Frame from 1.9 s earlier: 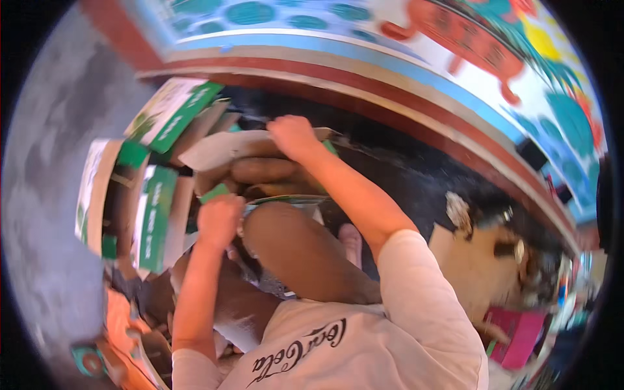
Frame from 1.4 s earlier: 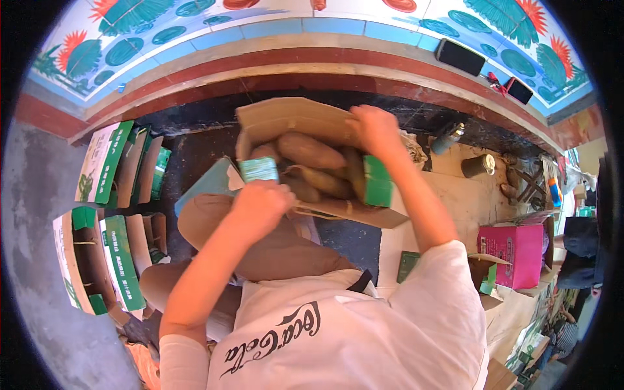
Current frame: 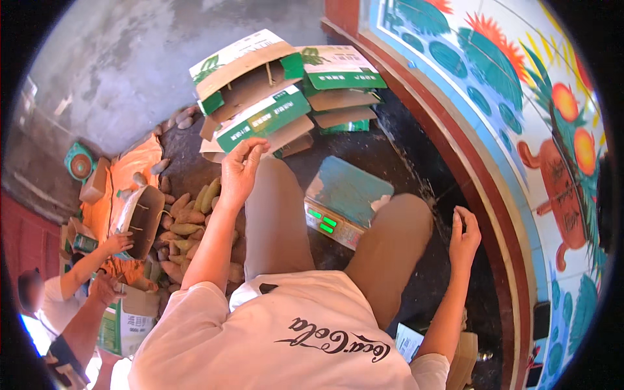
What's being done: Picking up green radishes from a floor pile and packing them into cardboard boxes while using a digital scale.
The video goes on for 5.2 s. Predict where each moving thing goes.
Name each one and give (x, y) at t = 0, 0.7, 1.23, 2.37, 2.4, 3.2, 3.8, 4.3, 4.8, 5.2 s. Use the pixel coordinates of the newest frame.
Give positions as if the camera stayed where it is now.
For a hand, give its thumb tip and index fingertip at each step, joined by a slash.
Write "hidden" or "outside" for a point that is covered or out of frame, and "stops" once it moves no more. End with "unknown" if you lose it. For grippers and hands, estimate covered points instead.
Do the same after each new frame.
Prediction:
green and white cardboard box with yellow handles: (249, 76) (247, 72) (248, 75) (362, 173) (361, 174) (361, 169) (365, 170) (363, 172) (362, 175) (367, 175)
left hand: (262, 146)/(266, 143) (212, 107)/(193, 100) (201, 97)/(195, 85) (324, 161)/(318, 156) (321, 164)/(315, 158) (312, 163)/(307, 152) (313, 174)/(317, 156) (311, 163)/(313, 147) (251, 176)/(249, 169) (249, 243)/(245, 244)
right hand: (460, 214)/(461, 209) (380, 144)/(379, 139) (381, 168)/(382, 160) (418, 156)/(423, 157) (414, 158)/(420, 158) (380, 193)/(382, 183) (374, 191)/(373, 190) (371, 193)/(370, 194) (375, 193)/(374, 195) (371, 200)/(374, 197)

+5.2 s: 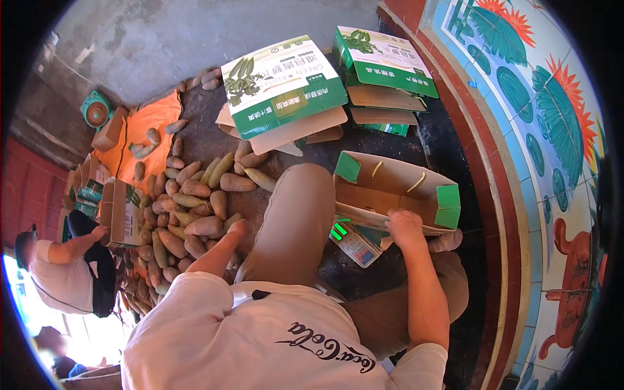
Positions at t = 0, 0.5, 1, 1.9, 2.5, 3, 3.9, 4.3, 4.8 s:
long pale green radish: hidden (218, 251) (218, 251) (218, 251) (218, 251) (230, 248) (271, 116) (365, 163) (387, 178)
left hand: (251, 228)/(247, 227) (251, 261)/(248, 253) (275, 278)/(276, 262) (270, 283)/(272, 276) (240, 231)/(241, 216) (240, 246)/(242, 238) (247, 123)/(241, 118) (331, 141)/(335, 139) (290, 136)/(292, 129)
right hand: (391, 224)/(394, 221) (392, 224)/(396, 218) (395, 226)/(398, 218) (397, 227)/(398, 217) (399, 228)/(401, 217) (395, 226)/(397, 215) (373, 207)/(380, 198) (385, 192)/(406, 169) (406, 199)/(425, 178)

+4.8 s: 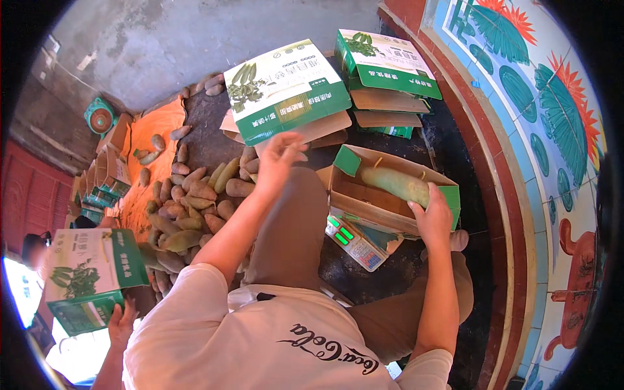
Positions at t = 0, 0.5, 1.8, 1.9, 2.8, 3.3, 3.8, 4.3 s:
long pale green radish: (395, 184) (405, 209) hidden hidden (393, 208) hidden hidden hidden
left hand: (298, 143)/(300, 136) (250, 220)/(246, 213) (255, 267)/(259, 259) (255, 268)/(258, 262) (251, 283)/(254, 280) (253, 279)/(256, 274) (254, 243)/(246, 226) (257, 244)/(248, 224)
right hand: (414, 205)/(433, 184) (413, 216)/(423, 207) (388, 224)/(393, 218) stops

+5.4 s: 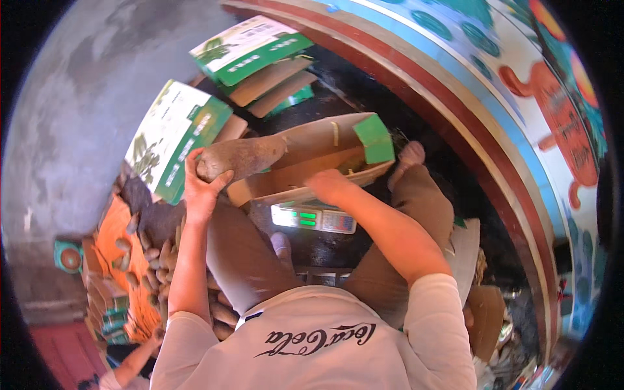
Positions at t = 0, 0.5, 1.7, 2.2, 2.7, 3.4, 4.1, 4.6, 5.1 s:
thick dirt-covered radish: (242, 158) (311, 161) (307, 173) hidden hidden hidden hidden hidden hidden
stout brownish radish: hidden hidden hidden hidden hidden hidden (188, 224) (274, 158) (321, 169)
left hand: (233, 175)/(208, 150) (292, 156)/(284, 152) (217, 253)/(218, 253) (238, 307)/(233, 302) (213, 306)/(206, 299) (225, 310)/(213, 302) (183, 237)/(165, 234) (267, 172)/(241, 152) (266, 161)/(255, 143)
right hand: (316, 189)/(316, 190) (309, 189)/(309, 190) (330, 178)/(332, 178) (343, 178)/(345, 172) (346, 179)/(343, 169) (342, 179)/(338, 169) (339, 181)/(339, 175) stops

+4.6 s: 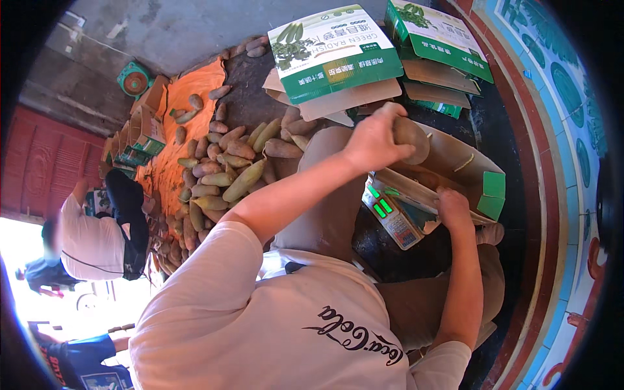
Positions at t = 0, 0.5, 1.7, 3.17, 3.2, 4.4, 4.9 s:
stout brownish radish: (409, 139) (439, 182) stops
long green radish with thin root tail: (245, 180) (245, 180) (245, 180) (241, 194) (242, 195) (343, 84) (430, 173)
left hand: (412, 147)/(402, 113) (414, 138)/(416, 116) (279, 227)/(277, 224) (264, 187)/(263, 171) (263, 188)/(264, 174) (316, 60)/(319, 54) (442, 173)/(450, 152)

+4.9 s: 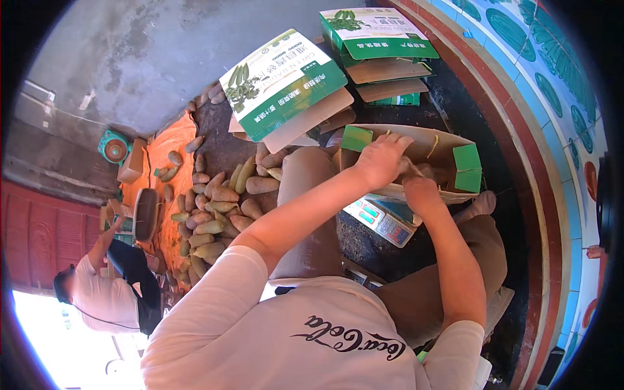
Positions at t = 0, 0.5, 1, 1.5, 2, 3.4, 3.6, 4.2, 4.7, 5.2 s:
long green radish with thin root tail: (398, 168) (375, 174) stops
plump yellow-green radish: hidden hidden hidden hidden hidden hidden hidden (271, 125) (403, 148) (391, 160)
left hand: (408, 164)/(409, 142) (272, 162)/(272, 159) (273, 282)/(273, 273) (294, 285)/(293, 278) (300, 297)/(300, 292) (280, 259)/(279, 256) (284, 248)/(283, 248) (253, 152)/(251, 150) (384, 148)/(380, 142) (274, 148)/(278, 142)
right hand: (410, 189)/(410, 190) (413, 192)/(413, 192) (415, 199)/(418, 191) (416, 199)/(419, 191) (418, 200)/(420, 190) (403, 194)/(406, 187) (412, 200)/(416, 192) (407, 196)/(409, 187) stops

